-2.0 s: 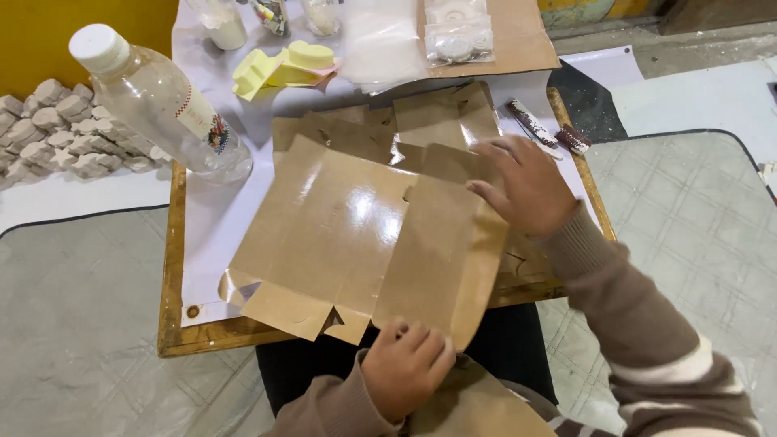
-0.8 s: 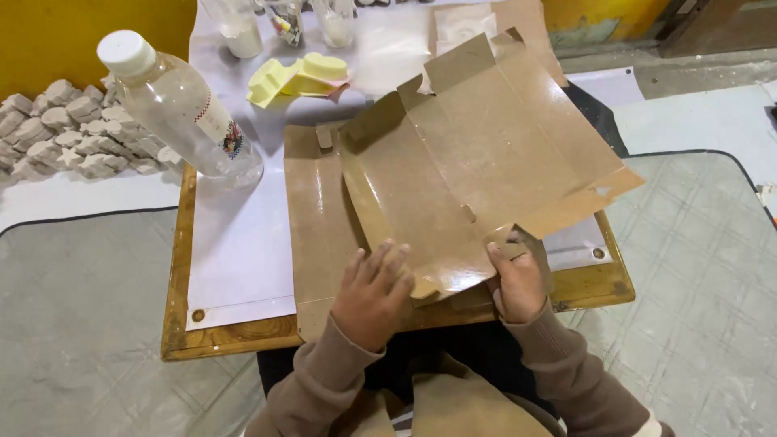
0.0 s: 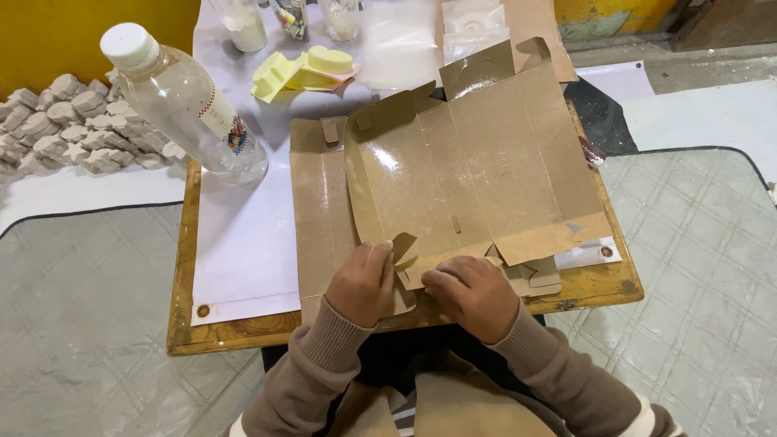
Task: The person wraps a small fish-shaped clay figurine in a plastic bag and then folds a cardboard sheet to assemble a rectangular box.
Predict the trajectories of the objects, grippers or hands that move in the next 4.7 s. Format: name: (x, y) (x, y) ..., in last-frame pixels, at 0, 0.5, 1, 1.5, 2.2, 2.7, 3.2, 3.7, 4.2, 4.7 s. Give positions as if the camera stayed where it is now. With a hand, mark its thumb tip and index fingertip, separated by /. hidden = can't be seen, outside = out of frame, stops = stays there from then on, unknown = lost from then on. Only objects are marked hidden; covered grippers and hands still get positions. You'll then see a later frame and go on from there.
brown cardboard folding box: (474, 174) (471, 171) (464, 171) (458, 170) (458, 172) stops
right hand: (432, 285)/(423, 274) (423, 285)/(415, 276) (417, 267)/(408, 265) (406, 277)/(406, 270) (400, 278)/(400, 268) (399, 273)/(397, 261) (401, 271)/(399, 257) (399, 272)/(400, 257) (397, 272)/(399, 257) (406, 265)/(399, 260)

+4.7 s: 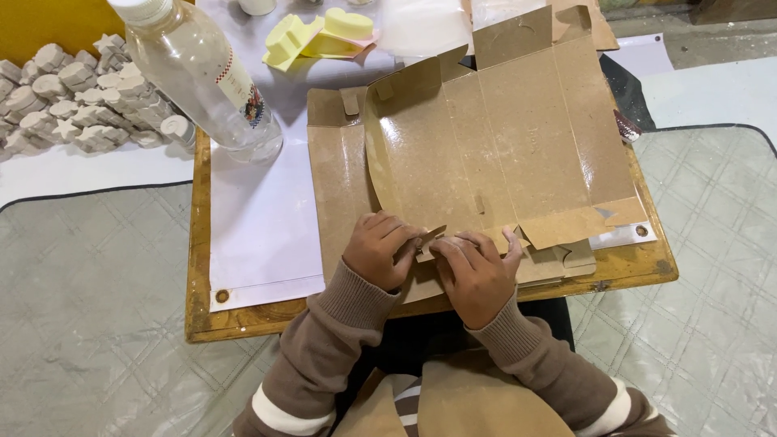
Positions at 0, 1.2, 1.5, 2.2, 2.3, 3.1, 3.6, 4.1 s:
brown cardboard folding box: (492, 148) (490, 155) (489, 155) (488, 156) (488, 156) (485, 159) (476, 162) (471, 165)
left hand: (418, 240)/(420, 236) (420, 245)/(420, 245) (415, 246)/(416, 247) (429, 261)/(418, 245) (427, 260)/(419, 247) (420, 250)/(415, 253) (419, 255)/(413, 251) (407, 247)/(400, 250)
right hand: (441, 249)/(434, 244) (440, 246)/(435, 250) (446, 247)/(440, 255) (438, 253)/(436, 239) (437, 254)/(436, 241) (431, 251)/(434, 249) (486, 255)/(486, 227) (575, 250)/(565, 248)

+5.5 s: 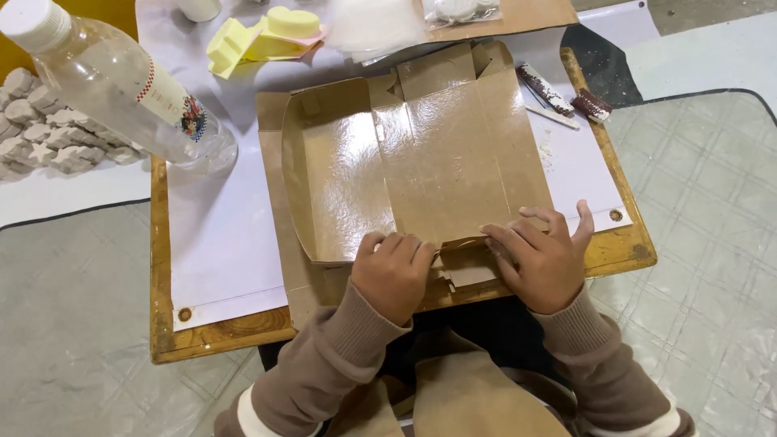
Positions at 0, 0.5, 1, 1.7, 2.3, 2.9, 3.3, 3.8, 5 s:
brown cardboard folding box: (415, 164) (417, 159) (424, 152) (400, 167) (379, 174) (375, 162) (372, 160) (371, 164) (384, 160)
left hand: (426, 250)/(429, 252) (457, 248)/(454, 253) (477, 252)/(479, 254) (451, 296)/(434, 304) (396, 272)/(393, 268) (397, 258)/(391, 258) (388, 254)/(391, 258) (381, 251)/(373, 264) (404, 260)/(401, 260)
right hand: (494, 234)/(489, 230) (490, 235)/(482, 235) (483, 238)/(480, 236) (446, 276)/(446, 276) (432, 261)/(428, 260) (423, 251)/(422, 248) (417, 257)/(420, 257) stops

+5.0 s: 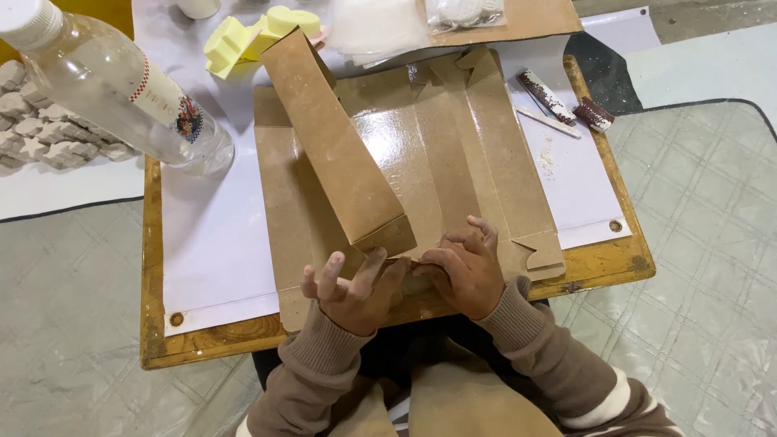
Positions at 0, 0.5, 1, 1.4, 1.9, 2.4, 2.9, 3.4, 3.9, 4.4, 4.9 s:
brown cardboard folding box: (386, 164) (384, 165) (387, 161) (387, 156) (393, 155) (393, 154) (389, 152) (386, 154) (375, 219) (344, 217) (388, 245)
left hand: (406, 266)/(402, 265) (396, 269)/(392, 270) (412, 268)/(402, 270) (423, 259)/(411, 265) (428, 261)/(416, 264) (428, 263)/(417, 264) (422, 263)/(419, 262) (423, 265)/(417, 265) (377, 339)/(318, 344) (368, 344)/(336, 321) (292, 362)/(276, 345)
right hand: (417, 264)/(423, 260) (435, 270)/(446, 238) (483, 252)/(479, 252) (480, 250)/(476, 251) (462, 252)/(460, 253) (453, 252)/(452, 257) (438, 259)/(437, 259) (439, 260)/(432, 250) (506, 233)/(516, 194) (486, 235)/(477, 203) (528, 177)/(517, 139)

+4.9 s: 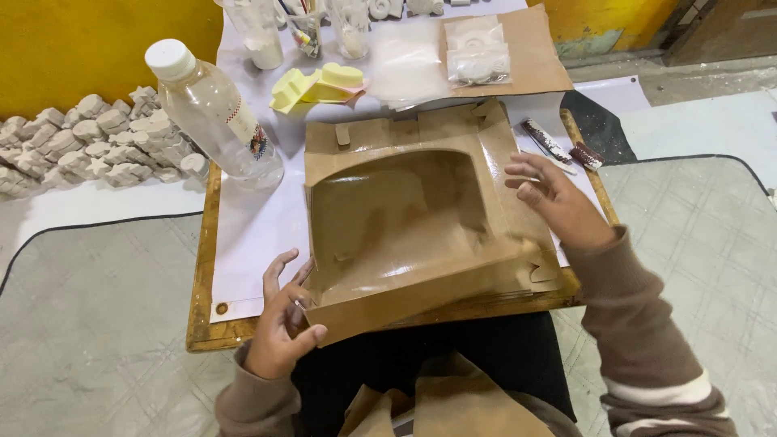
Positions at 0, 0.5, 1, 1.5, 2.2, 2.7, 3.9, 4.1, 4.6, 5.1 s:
brown cardboard folding box: (407, 237) (433, 229) (437, 160) (436, 160) (424, 162) (427, 160) (428, 149) stops
left hand: (323, 325)/(309, 315) (318, 248)/(287, 213) (403, 264)/(417, 239) (397, 270)/(396, 263) (383, 246)/(378, 248) (397, 253)/(396, 255) (407, 253)/(406, 255) (410, 252)/(409, 250) (414, 249)/(417, 250) (412, 246)/(418, 247)
right hand: (520, 188)/(512, 160) (533, 210)/(521, 187) (534, 194)/(549, 163) (439, 265)/(436, 237) (439, 250)/(433, 253) (444, 241)/(436, 237) (437, 233)/(434, 236) (436, 237)/(433, 238) (431, 238)/(425, 242) (440, 236)/(428, 236)

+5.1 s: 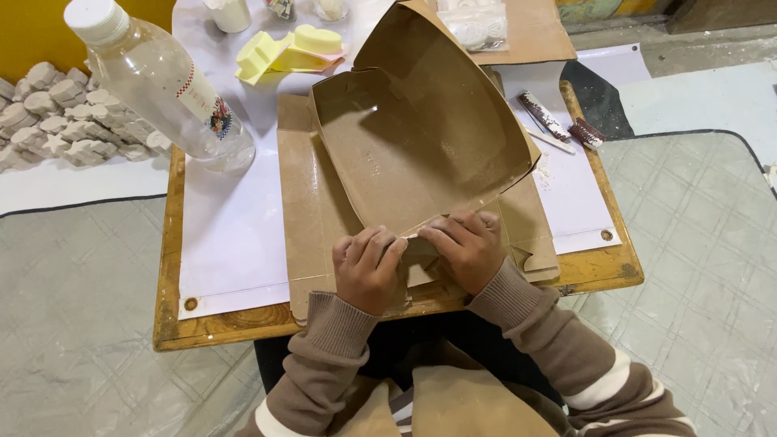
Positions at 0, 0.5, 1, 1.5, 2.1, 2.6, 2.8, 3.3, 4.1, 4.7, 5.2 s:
brown cardboard folding box: (420, 129) (419, 130) (446, 155) (440, 167) (440, 148) (426, 144) (429, 144) (429, 146) (422, 152) (408, 155) (430, 151)
left hand: (401, 243)/(408, 244) (404, 242)/(408, 242) (379, 259)/(392, 266) (419, 262)/(414, 264) (415, 249)/(415, 243) (412, 248)/(414, 244) (411, 243)/(412, 235) (412, 243)/(412, 235) (412, 245)/(414, 235) (411, 252)/(408, 249) (403, 252)/(406, 254)
right hand: (431, 232)/(418, 232) (426, 229)/(419, 231) (533, 256)/(590, 254) (474, 266)/(467, 262) (460, 248)/(468, 243) (437, 245)/(450, 251) (445, 242)/(456, 250) (450, 243)/(459, 255) (448, 254)/(459, 262) (437, 259)/(451, 266) (453, 246)/(439, 251)

